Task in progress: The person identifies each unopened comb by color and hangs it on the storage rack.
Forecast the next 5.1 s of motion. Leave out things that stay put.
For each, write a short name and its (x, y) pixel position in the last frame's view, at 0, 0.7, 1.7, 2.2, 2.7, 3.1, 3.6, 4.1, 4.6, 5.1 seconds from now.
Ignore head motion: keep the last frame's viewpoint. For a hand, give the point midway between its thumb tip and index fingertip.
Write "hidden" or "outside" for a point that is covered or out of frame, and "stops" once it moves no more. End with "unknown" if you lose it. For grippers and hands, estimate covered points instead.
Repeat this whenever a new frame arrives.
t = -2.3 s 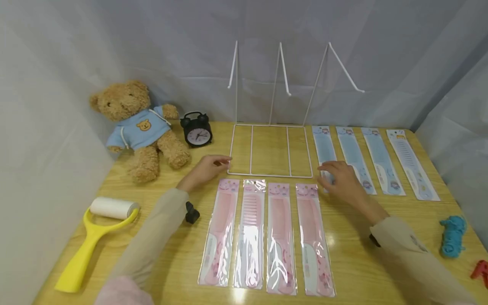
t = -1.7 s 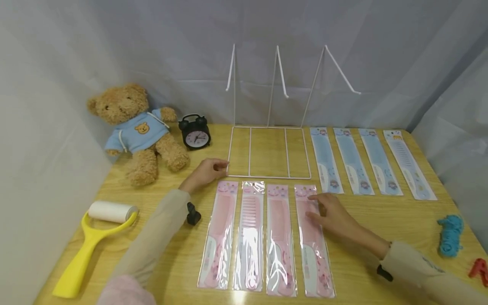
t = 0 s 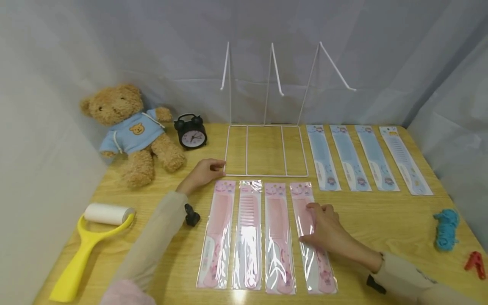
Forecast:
packaged pink fine-tooth comb: (312, 237) (315, 233) (309, 210) (273, 182) (247, 157) (232, 144) (232, 139) (232, 123) (232, 112) (232, 109)
right hand: (296, 220) (296, 218) (298, 197) (267, 177) (247, 151) (235, 139) (233, 133) (234, 117) (236, 107) (235, 105)

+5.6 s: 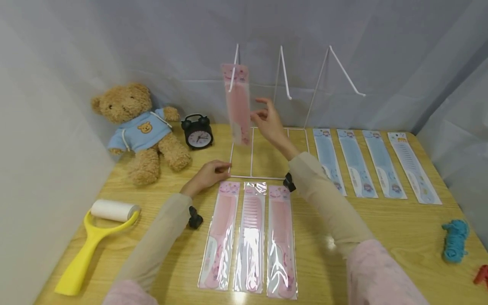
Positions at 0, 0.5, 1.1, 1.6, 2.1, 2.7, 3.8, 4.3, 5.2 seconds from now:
packaged pink fine-tooth comb: (281, 241) (281, 241) (281, 241) (281, 241) (281, 241) (283, 242) (287, 238) (288, 237) (291, 234)
right hand: (247, 108) (253, 117) (259, 141) (263, 176) (276, 199) (274, 216) (272, 222) (272, 222) (268, 221)

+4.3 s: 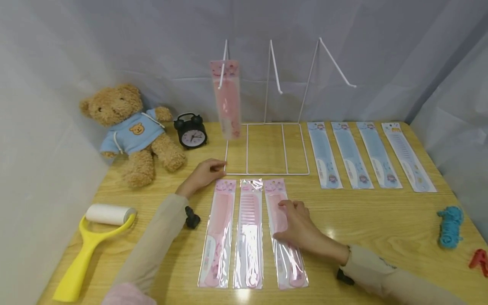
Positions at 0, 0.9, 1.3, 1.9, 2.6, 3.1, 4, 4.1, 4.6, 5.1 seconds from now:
packaged pink fine-tooth comb: (284, 234) (285, 232) (288, 230) (287, 231) (278, 202) (252, 165) (229, 137) (230, 134) (232, 121) (230, 115)
right hand: (270, 218) (265, 218) (269, 217) (273, 212) (275, 191) (256, 162) (234, 131) (234, 129) (236, 116) (234, 112)

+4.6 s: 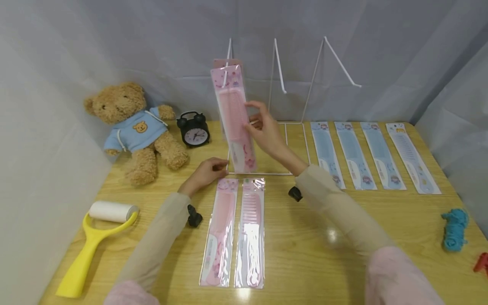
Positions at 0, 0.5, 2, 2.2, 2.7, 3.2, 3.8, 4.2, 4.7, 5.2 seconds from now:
packaged pink fine-tooth comb: (235, 120) (233, 114) (229, 104) stops
packaged pink wide-tooth comb: (252, 232) (252, 232) (252, 232) (252, 232) (251, 233) (253, 230) (262, 222) (261, 223) (263, 218) (254, 196)
right hand: (239, 116) (237, 111) (246, 178) (249, 195) (245, 209) (240, 213) (249, 211) (253, 206) (258, 202) (253, 186)

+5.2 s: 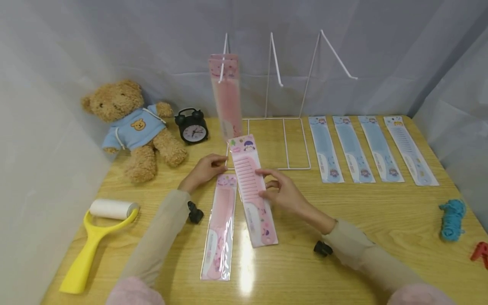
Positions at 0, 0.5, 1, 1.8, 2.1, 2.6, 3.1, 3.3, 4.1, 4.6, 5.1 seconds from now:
packaged pink wide-tooth comb: (253, 191) (235, 149) (229, 138) (229, 120) (229, 116) (226, 110) stops
packaged pink fine-tooth comb: (220, 226) (220, 226) (220, 226) (220, 226) (220, 226) (220, 226) (220, 226) (220, 226) (220, 226) (227, 227) (236, 224)
right hand: (252, 182) (238, 148) (232, 137) (232, 124) (233, 126) (236, 136) (234, 174) (231, 189) (214, 210) (219, 212) (223, 212)

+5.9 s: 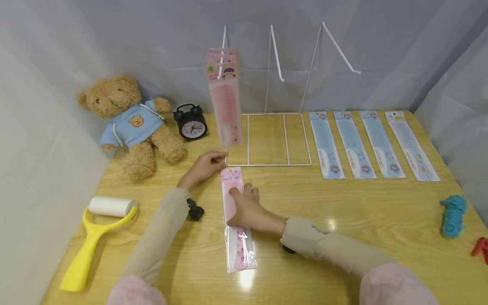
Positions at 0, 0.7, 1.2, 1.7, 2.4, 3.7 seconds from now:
packaged pink fine-tooth comb: (237, 219) (237, 219) (236, 222) (241, 217) (248, 205) (229, 132)
right hand: (224, 206) (224, 206) (217, 207) (223, 204) (239, 186) (228, 124)

